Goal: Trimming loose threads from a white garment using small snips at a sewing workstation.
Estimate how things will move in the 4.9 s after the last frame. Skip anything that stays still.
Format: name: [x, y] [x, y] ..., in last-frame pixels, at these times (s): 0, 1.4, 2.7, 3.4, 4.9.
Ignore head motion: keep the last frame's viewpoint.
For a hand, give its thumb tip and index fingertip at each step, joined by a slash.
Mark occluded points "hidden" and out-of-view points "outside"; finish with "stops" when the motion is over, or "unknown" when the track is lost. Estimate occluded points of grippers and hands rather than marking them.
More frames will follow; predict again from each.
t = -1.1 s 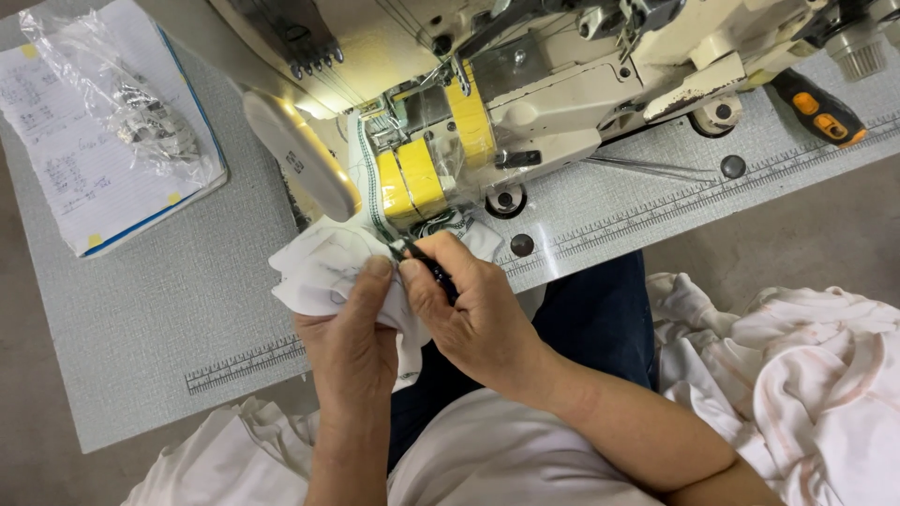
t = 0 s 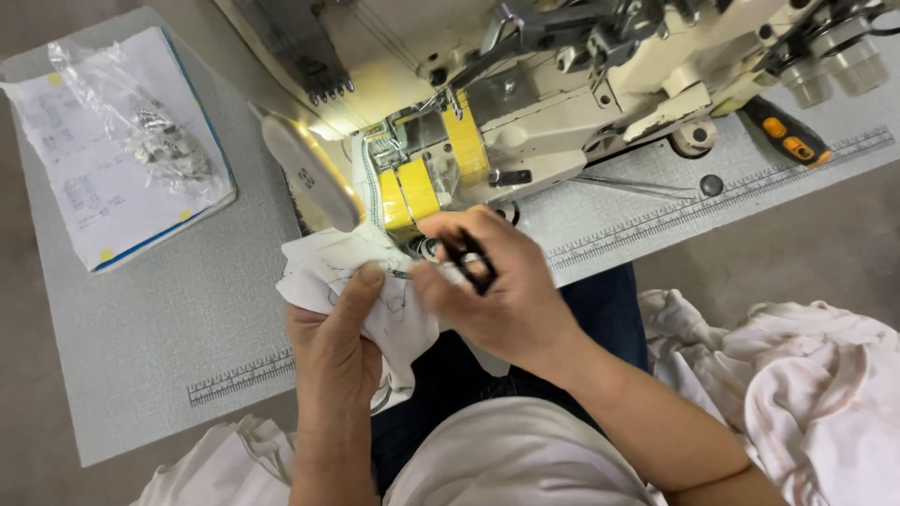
white garment with green stitching: [363, 295] [392, 319] [366, 319] [402, 358] [318, 315]
small blue thread snips: [465, 260] [566, 223] stops
left hand: [379, 264]/[356, 248] [307, 176]/[317, 189] [301, 188]/[315, 208] [347, 393]/[390, 335] [323, 363]/[323, 359]
right hand: [417, 270]/[423, 234] [427, 214]/[446, 241] [431, 251]/[432, 269] [386, 301]/[375, 309] [401, 356]/[388, 332]

